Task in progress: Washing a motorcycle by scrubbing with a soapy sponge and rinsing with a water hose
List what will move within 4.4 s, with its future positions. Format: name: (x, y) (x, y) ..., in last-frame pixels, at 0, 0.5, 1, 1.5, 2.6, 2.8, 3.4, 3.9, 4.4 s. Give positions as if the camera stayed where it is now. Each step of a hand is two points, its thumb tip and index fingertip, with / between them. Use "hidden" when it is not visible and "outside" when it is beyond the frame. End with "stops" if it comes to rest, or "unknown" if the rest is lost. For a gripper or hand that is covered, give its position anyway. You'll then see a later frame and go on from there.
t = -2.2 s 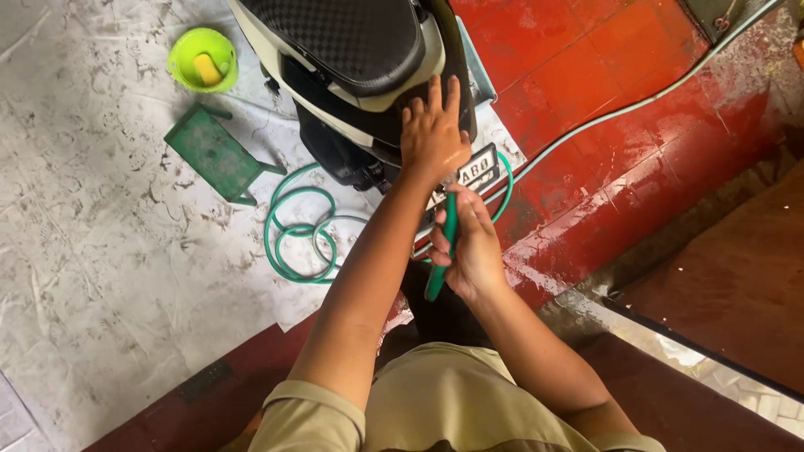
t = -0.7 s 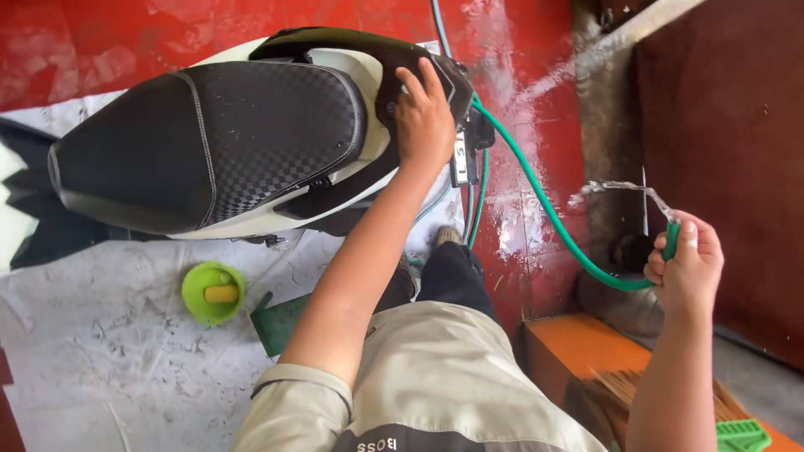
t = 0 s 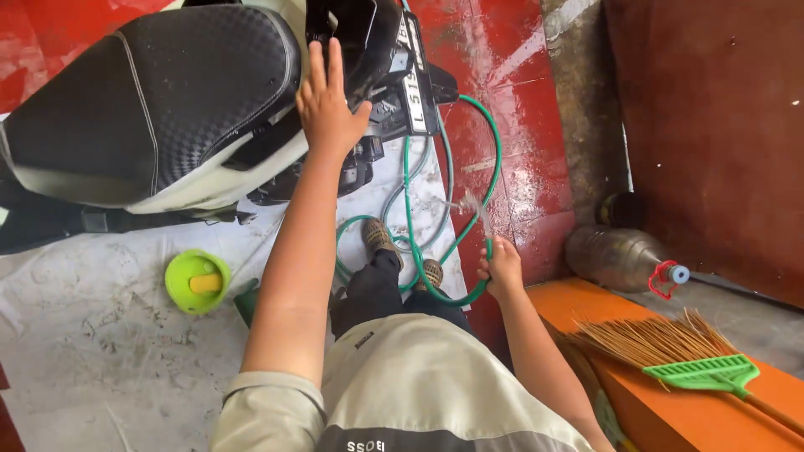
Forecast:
green garden hose: (475, 294) (488, 331) (481, 338) (450, 354) (382, 407) (388, 409) (376, 401) (337, 371) (252, 301)
left hand: (363, 105)/(333, 43) (455, 253)/(440, 228) (453, 274)/(444, 256) (399, 285)/(397, 272) (375, 320)/(387, 322) (358, 315)/(362, 305) (349, 301)/(352, 293) (331, 273)/(336, 268) (268, 241)/(276, 238)
right hand: (497, 238)/(489, 234) (506, 271)/(498, 271) (499, 282)/(490, 282) (463, 294)/(456, 294) (400, 347)/(391, 345) (406, 351)/(398, 347) (385, 338)/(379, 335) (348, 307)/(343, 306) (284, 243)/(279, 241)

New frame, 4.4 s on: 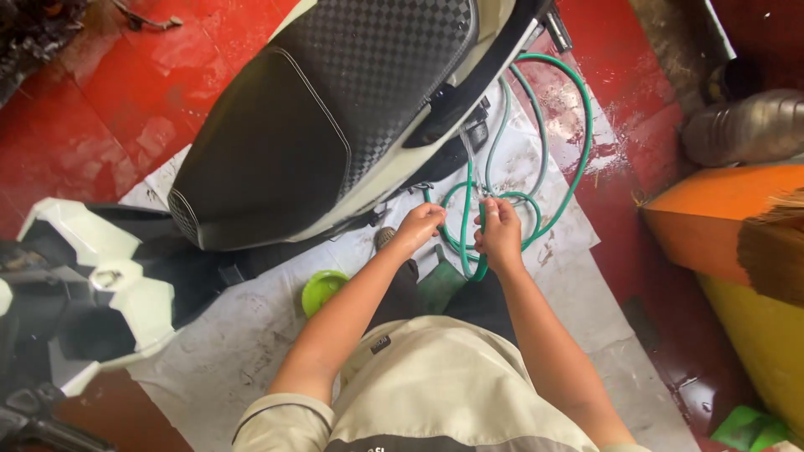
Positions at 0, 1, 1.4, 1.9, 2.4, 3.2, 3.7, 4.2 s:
green garden hose: (481, 269) (517, 224) (492, 205) (470, 213) (449, 238) (452, 241) (445, 238) (448, 226)
left hand: (446, 215)/(446, 212) (474, 200)/(470, 197) (454, 198)/(454, 190) (432, 170)/(426, 158) (410, 174)/(395, 162) (436, 150)/(411, 138) (424, 179)/(410, 164) (440, 144)/(407, 126)
right hand: (493, 200)/(483, 202) (510, 171)/(500, 173) (478, 159)/(468, 156) (456, 169)/(447, 166) (432, 190)/(427, 187) (435, 192)/(432, 189) (435, 195)/(430, 191) (440, 178)/(435, 174)

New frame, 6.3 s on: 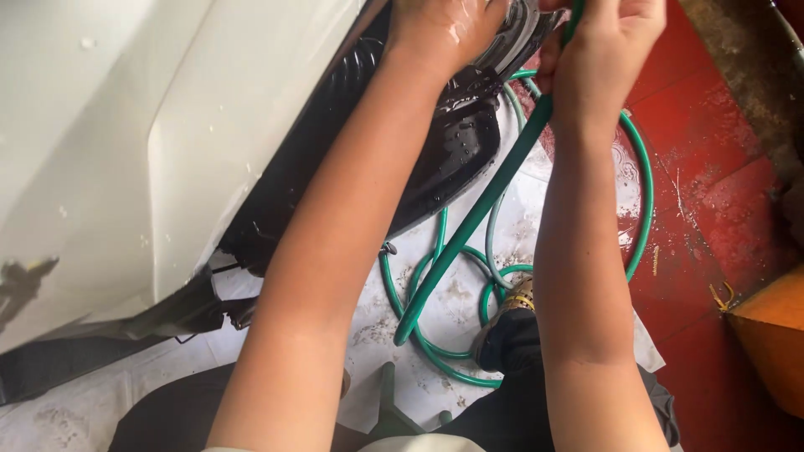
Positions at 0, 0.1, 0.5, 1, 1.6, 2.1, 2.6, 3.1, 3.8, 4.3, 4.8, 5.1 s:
green garden hose: (496, 188) (481, 173) (488, 172) (494, 175) (510, 171) (542, 171) (528, 169) (489, 215) (436, 357) (404, 352) (401, 368) (415, 420)
right hand: outside outside outside outside outside outside outside (403, 27)/(392, 38) (357, 183)/(362, 178) (278, 199)/(278, 194) (285, 229)/(291, 218) (326, 279)/(328, 268)

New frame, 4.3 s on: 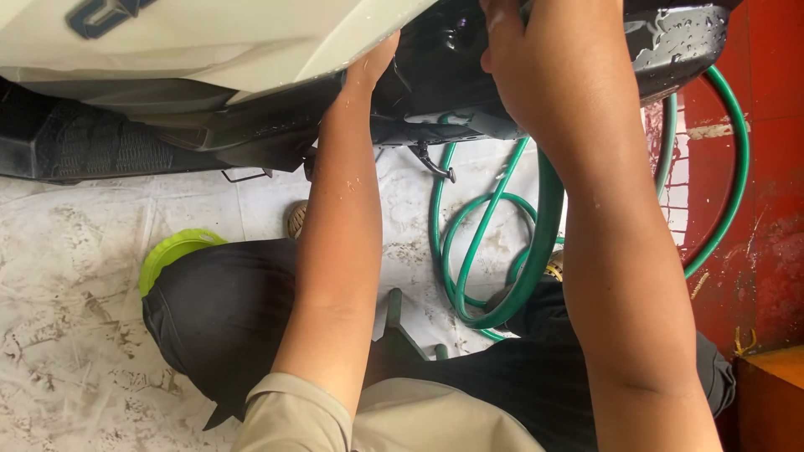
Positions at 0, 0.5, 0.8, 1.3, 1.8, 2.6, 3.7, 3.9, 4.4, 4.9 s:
green garden hose: (545, 239) (531, 254) (510, 316) (474, 343) (453, 338) (483, 331) (563, 333) (573, 321) (551, 328) (514, 333)
right hand: outside (474, 47)/(480, 40) (472, 136)/(475, 127) (447, 209)/(444, 204) (411, 203)/(408, 200) (472, 204)/(468, 202) (579, 202)/(570, 200) (602, 194)/(590, 192) (549, 190)/(541, 192) (484, 180)/(479, 179)

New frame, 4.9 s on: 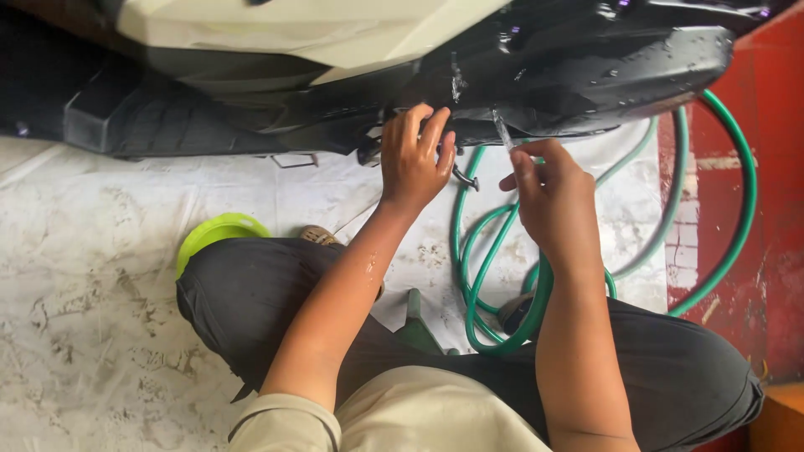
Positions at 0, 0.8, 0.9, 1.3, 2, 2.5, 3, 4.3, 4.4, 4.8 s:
green garden hose: (541, 295) (487, 287) (491, 282) (481, 282) (476, 279) (454, 291) (432, 298) (445, 270) (438, 264) (432, 254)
left hand: (453, 131)/(450, 111) (428, 138)/(428, 122) (422, 151)/(424, 126) (394, 154)/(401, 153) (413, 126)/(419, 130) (360, 153)/(378, 157) (361, 146)/(364, 144) (415, 127)/(419, 133) (421, 131)/(421, 135) (412, 131)/(417, 129)
right hand: (523, 157)/(516, 158) (439, 167)/(437, 164) (450, 161)/(448, 160) (432, 167)/(431, 164) (427, 167)/(425, 165) (399, 179)/(397, 176) (390, 193)/(388, 187) (409, 162)/(412, 136) (413, 159)/(410, 132) (403, 138)/(405, 125)

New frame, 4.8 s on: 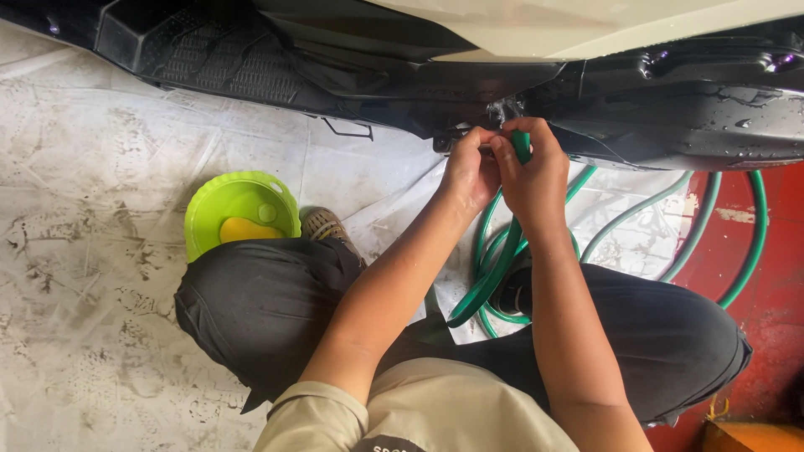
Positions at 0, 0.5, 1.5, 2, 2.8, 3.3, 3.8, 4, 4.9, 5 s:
green garden hose: (501, 266) (503, 266) (498, 269) (500, 291) (467, 303) (438, 295) (410, 270) (395, 265) (419, 265) (418, 265)
black motorcycle side stand: (348, 127) (348, 127) (348, 127) (348, 127) (348, 127) (344, 126) (337, 124) (323, 127) (320, 139) (318, 143)
left hand: (492, 132)/(497, 130) (457, 154)/(465, 154) (457, 157)/(474, 156) (435, 157)/(440, 160) (435, 139)/(439, 142) (357, 125)/(338, 134) (366, 142)/(350, 135) (361, 151)/(340, 141) (348, 173)/(323, 135) (342, 177)/(323, 143)
right hand: (498, 141)/(504, 128) (493, 145)/(509, 119) (501, 142)/(527, 122) (511, 186)/(505, 172) (452, 193)/(441, 181) (401, 198)/(391, 189) (361, 181)/(353, 175) (340, 168)/(335, 161) (364, 177)/(358, 173) (364, 182)/(356, 177)

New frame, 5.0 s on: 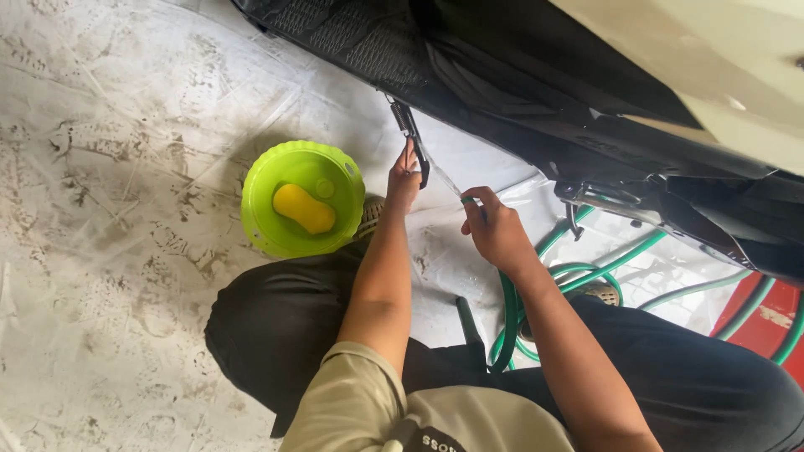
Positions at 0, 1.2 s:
green garden hose: (510, 311) (541, 372)
black motorcycle side stand: (413, 141) (445, 134)
left hand: (421, 179)/(410, 138) (462, 146)/(462, 145)
right hand: (474, 208)/(464, 199) (514, 253)/(506, 229)

